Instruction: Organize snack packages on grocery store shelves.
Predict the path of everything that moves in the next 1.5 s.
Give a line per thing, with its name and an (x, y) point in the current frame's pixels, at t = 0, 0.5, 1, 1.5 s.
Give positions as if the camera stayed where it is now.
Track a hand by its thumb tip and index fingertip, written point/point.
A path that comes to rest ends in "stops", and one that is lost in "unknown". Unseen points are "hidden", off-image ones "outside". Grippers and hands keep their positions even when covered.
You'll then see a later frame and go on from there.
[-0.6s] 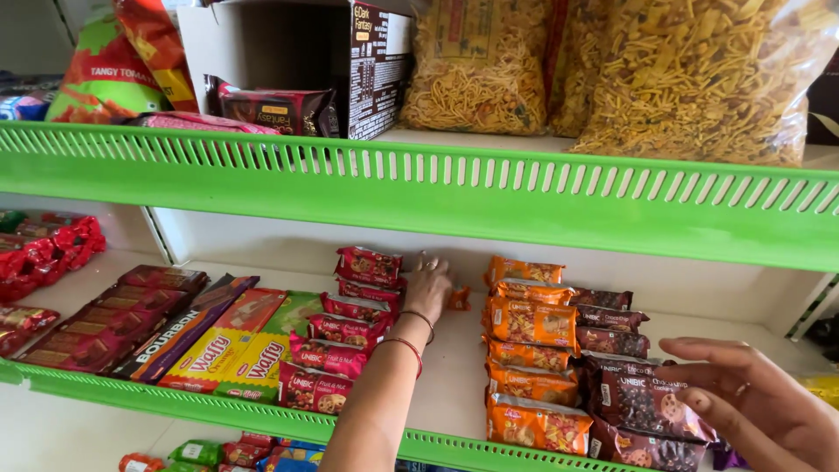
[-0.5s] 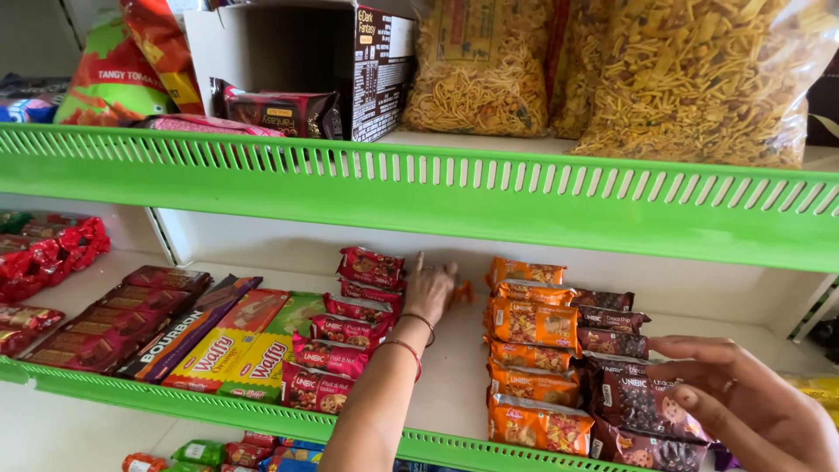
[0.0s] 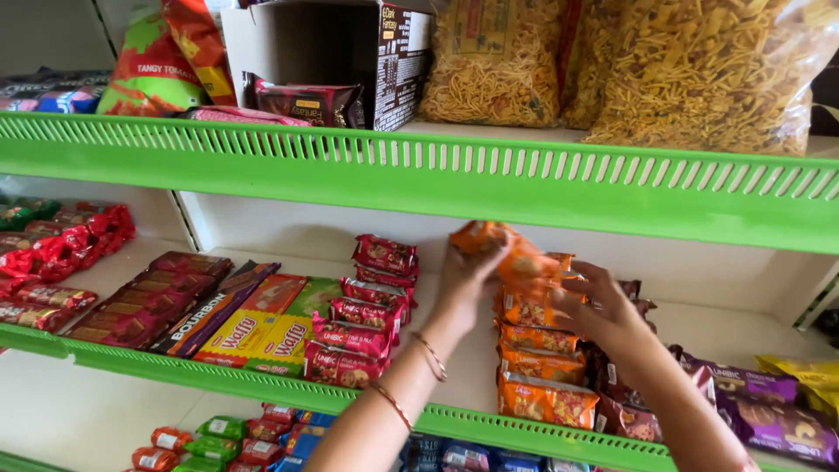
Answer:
orange cookie packet: (509, 256) (549, 298) (552, 325) (552, 327)
left hand: (505, 247)/(483, 224) (518, 284)/(510, 274) (523, 314)/(511, 296) (537, 332)/(513, 286)
right hand: (565, 298)/(569, 268) (586, 298)/(585, 287) (592, 324)/(590, 305) (583, 335)/(578, 305)

